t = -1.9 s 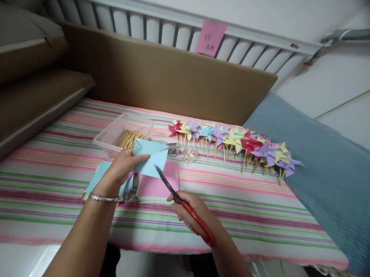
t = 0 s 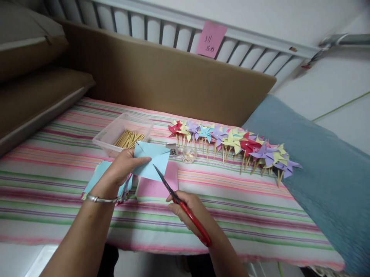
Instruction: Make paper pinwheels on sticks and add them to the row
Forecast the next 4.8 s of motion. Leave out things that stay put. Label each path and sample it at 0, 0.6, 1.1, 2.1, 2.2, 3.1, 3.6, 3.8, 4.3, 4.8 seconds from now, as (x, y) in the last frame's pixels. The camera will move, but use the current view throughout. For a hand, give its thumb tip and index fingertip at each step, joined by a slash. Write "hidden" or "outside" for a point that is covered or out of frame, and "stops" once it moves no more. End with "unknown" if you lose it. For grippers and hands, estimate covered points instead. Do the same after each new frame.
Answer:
light blue pinwheel paper: (153, 160) (149, 158) (166, 184) (177, 171) (177, 171) (152, 157) stops
red-handled scissors: (180, 202) (180, 205) (201, 182) (205, 181) (205, 181) (181, 200) stops
left hand: (152, 159)/(151, 158) (151, 157)/(148, 155) (167, 181)/(169, 175) (183, 172)/(179, 166) (183, 173)/(180, 168) (156, 158)/(151, 159) (152, 159)/(150, 157) (151, 159)/(149, 157) (154, 161)/(151, 157) (154, 161)/(152, 158)
right hand: (167, 206)/(168, 204) (177, 210)/(169, 201) (189, 181)/(189, 174) (191, 179)/(196, 172) (191, 180)/(195, 172) (169, 200)/(167, 195) (168, 202)/(166, 201) stops

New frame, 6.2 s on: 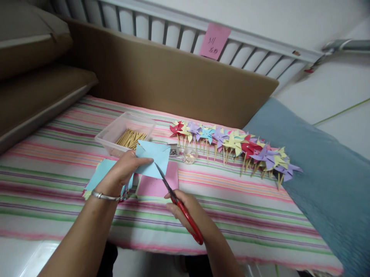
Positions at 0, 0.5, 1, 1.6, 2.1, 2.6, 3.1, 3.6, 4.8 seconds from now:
light blue pinwheel paper: (153, 158) (149, 151) (159, 155) (197, 160) (173, 161) (168, 155) (173, 162) (173, 161) (174, 165)
red-handled scissors: (178, 202) (222, 201) (231, 199) stops
left hand: (155, 160)/(154, 155) (152, 153)/(150, 148) (161, 156)/(161, 151) (179, 159)/(175, 153) (172, 158)/(175, 151) (166, 155)/(167, 150) (177, 163)/(174, 159) (177, 163)/(173, 157) (178, 168)/(171, 161)
right hand: (167, 206)/(165, 200) (213, 198)/(213, 188) (190, 160)/(187, 156) (204, 157)/(202, 154) (185, 171)/(176, 170) (175, 172)/(171, 171) (174, 169)/(175, 173) (175, 169)/(176, 173) (185, 165)/(189, 156)

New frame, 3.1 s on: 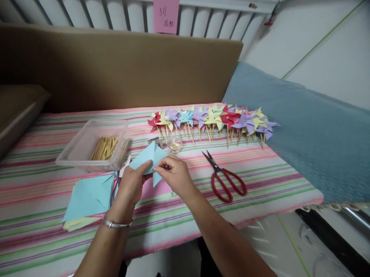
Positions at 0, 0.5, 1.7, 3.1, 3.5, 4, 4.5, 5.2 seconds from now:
light blue pinwheel paper: (151, 161) (152, 159) (155, 163) (151, 160) (138, 158) (149, 160) (152, 161) (155, 161)
left hand: (154, 160)/(152, 157) (155, 160)/(151, 155) (158, 165)/(151, 159) (152, 161)/(149, 161) (137, 158)/(135, 158) (152, 163)/(150, 164) (156, 165)/(154, 166) (157, 166)/(154, 167)
right hand: (154, 167)/(157, 171) (156, 166)/(159, 170) (165, 158)/(169, 148) (162, 159)/(169, 142) (157, 175)/(143, 169) (154, 168)/(154, 170) (157, 166)/(158, 167) (158, 166)/(158, 165)

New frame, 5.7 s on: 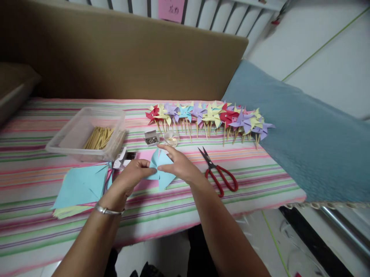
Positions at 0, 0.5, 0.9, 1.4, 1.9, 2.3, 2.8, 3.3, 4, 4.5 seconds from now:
light blue pinwheel paper: (161, 167) (159, 161) (158, 157) (134, 150) (139, 154) (147, 157) (148, 159) (148, 157) (158, 164) (158, 157)
left hand: (158, 171)/(156, 171) (156, 159)/(155, 155) (159, 157)/(158, 155) (133, 150)/(127, 153) (142, 155)/(137, 157) (150, 158)/(146, 160) (151, 159)/(147, 160) (149, 160)/(148, 158) (158, 171)/(155, 172) (160, 158)/(159, 156)
right hand: (158, 168)/(156, 146) (159, 158)/(163, 139) (158, 154)/(163, 140) (159, 161)/(150, 146) (150, 163)/(148, 163) (151, 159)/(152, 161) (153, 159)/(153, 160) (160, 155)/(161, 146) (164, 170)/(154, 146) (160, 156)/(164, 140)

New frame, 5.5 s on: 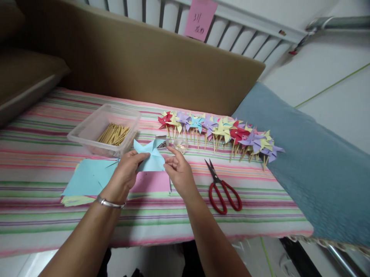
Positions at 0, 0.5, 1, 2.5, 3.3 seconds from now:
light blue pinwheel paper: (150, 155) (150, 155) (150, 155) (157, 160) (161, 162)
left hand: (152, 154)/(148, 155) (152, 154)/(149, 154) (153, 155)/(150, 154) (163, 163)/(163, 162) (163, 163)/(162, 162)
right hand: (164, 164)/(165, 147) (163, 165)/(163, 149) (163, 166)/(159, 164) (164, 163)/(164, 165) (166, 162)/(166, 162)

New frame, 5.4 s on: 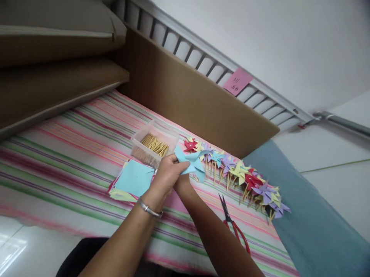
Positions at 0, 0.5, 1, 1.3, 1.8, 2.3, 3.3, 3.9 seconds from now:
light blue pinwheel paper: (190, 160) (184, 164) (188, 166) (190, 167) (190, 168) (192, 172) (200, 184) (202, 185)

